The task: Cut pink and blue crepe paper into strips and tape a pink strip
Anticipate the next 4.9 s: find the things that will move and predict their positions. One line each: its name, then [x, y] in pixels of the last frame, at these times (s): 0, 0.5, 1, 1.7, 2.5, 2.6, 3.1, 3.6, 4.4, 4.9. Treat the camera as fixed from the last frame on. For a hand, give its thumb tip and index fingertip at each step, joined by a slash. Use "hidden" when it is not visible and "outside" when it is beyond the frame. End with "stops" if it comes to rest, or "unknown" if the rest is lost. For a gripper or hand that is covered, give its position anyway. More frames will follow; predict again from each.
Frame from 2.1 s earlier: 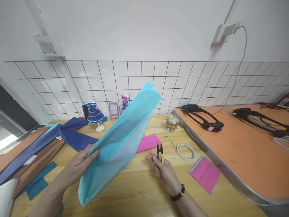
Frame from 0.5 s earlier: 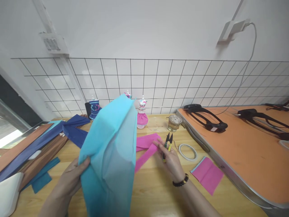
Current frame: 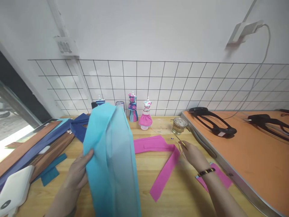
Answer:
light blue crepe paper sheet: [127, 165] [137, 172] [133, 176] [129, 163] [133, 166] [134, 169] [132, 161] [135, 159] stops
black and yellow thread snips: [182, 143] [167, 174] [166, 181] [162, 169] [170, 184] [170, 186] [175, 189] [181, 199] [197, 199] [181, 188]
right hand: [176, 146]/[175, 145] [160, 174]/[160, 182] [155, 188]/[164, 192] [150, 178]/[163, 179] [166, 196]/[168, 195] [166, 196]/[168, 197] [168, 194]/[170, 195] [186, 205]/outside [190, 197]/[195, 211] [175, 189]/[180, 195]

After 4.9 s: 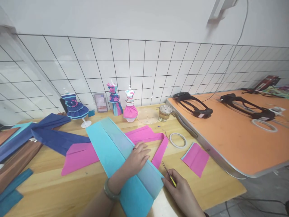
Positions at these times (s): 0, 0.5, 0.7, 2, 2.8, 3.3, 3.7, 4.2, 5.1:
black and yellow thread snips: [170, 175] [169, 175] [168, 175] [173, 187] [167, 184] [166, 182] [166, 181] stops
left hand: [149, 156]/[152, 152] [136, 146]/[128, 138] [136, 146]/[128, 138] [160, 174]/[159, 176] [162, 171]/[160, 174] stops
right hand: [164, 178]/[168, 182] [163, 177]/[166, 182] [164, 176]/[166, 181] [177, 187]/[178, 200] [169, 185]/[168, 193] [169, 184]/[168, 193] [169, 182]/[168, 193] [169, 182]/[167, 192] [167, 181]/[166, 191]

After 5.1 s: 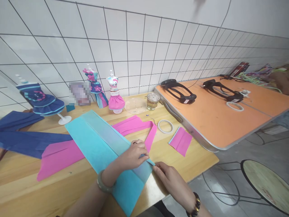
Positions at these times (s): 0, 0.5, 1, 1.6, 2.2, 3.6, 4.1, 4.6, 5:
light blue crepe paper sheet: [107, 151] [108, 151] [107, 150] [107, 151] [107, 151] [109, 153] [113, 163] [112, 154] [108, 162]
black and yellow thread snips: [153, 166] [152, 164] [151, 163] [149, 161] [149, 161] [163, 158] [155, 160] [154, 159] [149, 164]
left hand: [150, 158]/[148, 160] [150, 157]/[148, 161] [146, 152]/[144, 157] [145, 152]/[143, 156] [146, 151]/[144, 156] [147, 152]/[144, 155] [125, 140]/[128, 138] [86, 142]/[78, 138] [74, 148]/[72, 145]
right hand: [155, 166]/[155, 175] [153, 164]/[156, 174] [154, 164]/[156, 174] [151, 161]/[152, 170] [151, 160]/[150, 168] [157, 160]/[159, 161] [151, 163]/[152, 164] [149, 161]/[151, 163] [145, 167]/[146, 169]

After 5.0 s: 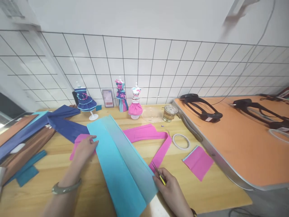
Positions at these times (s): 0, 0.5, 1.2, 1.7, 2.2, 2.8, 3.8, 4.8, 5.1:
light blue crepe paper sheet: [121, 160] [124, 165] [111, 177] [106, 160] [106, 162] [104, 162] [104, 162] [103, 162] [101, 160]
black and yellow thread snips: [159, 174] [165, 166] [164, 164] [171, 164] [167, 172] [160, 167] [158, 165] stops
left hand: [98, 141]/[96, 137] [97, 148]/[95, 145] [135, 156]/[136, 153] [150, 159]/[148, 163] [148, 159]/[149, 163] [148, 160]/[149, 163] [148, 161]/[150, 164] [148, 161]/[150, 163] [143, 160]/[145, 162]
right hand: [155, 176]/[156, 179] [161, 166]/[159, 166] [162, 165]/[159, 165] [167, 165]/[164, 163] [166, 174]/[168, 175] [159, 168]/[163, 170] [156, 166]/[161, 169] stops

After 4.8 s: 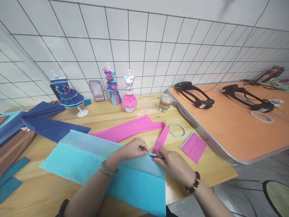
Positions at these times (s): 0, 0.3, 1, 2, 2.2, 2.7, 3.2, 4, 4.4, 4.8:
light blue crepe paper sheet: [99, 162] [97, 160] [96, 161] [96, 161] [95, 162] [108, 174] [107, 172] stops
black and yellow thread snips: [157, 157] [157, 157] [156, 157] [152, 156] [152, 155] [153, 155] [150, 155] [148, 154] stops
left hand: [147, 153]/[149, 155] [142, 153]/[145, 155] [141, 152]/[143, 154] [141, 152]/[144, 153] [140, 152]/[144, 153] [135, 151]/[143, 150] [135, 151]/[142, 149] [134, 151]/[140, 147] stops
right hand: [156, 158]/[160, 160] [156, 158]/[160, 159] [156, 159]/[161, 159] [151, 156]/[156, 158] [151, 156]/[156, 157] [152, 155]/[158, 157] [149, 156]/[154, 157] stops

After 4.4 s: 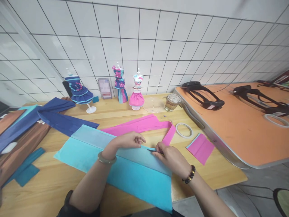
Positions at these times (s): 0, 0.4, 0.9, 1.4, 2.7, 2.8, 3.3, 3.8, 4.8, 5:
light blue crepe paper sheet: [115, 165] [115, 166] [115, 166] [115, 166] [116, 164] [116, 164] [119, 163] [129, 165] [127, 177] [127, 174]
black and yellow thread snips: [155, 151] [154, 152] [150, 151] [150, 150] [177, 164] [177, 170] [178, 171] [189, 165] [176, 188] [175, 185]
left hand: [140, 147]/[146, 144] [140, 147]/[146, 143] [140, 147]/[146, 143] [140, 147]/[146, 142] [136, 145]/[142, 140] [135, 145]/[140, 139] [128, 145]/[132, 143] [129, 147]/[128, 149] [121, 161]/[119, 161] [139, 154]/[137, 154]
right hand: [155, 152]/[159, 154] [154, 153]/[159, 154] [150, 152]/[154, 152] [150, 151]/[155, 153] [173, 168]/[174, 160] [173, 174]/[173, 162] [179, 175]/[175, 162] [189, 169]/[184, 162] [178, 190]/[173, 187] [173, 190]/[171, 186]

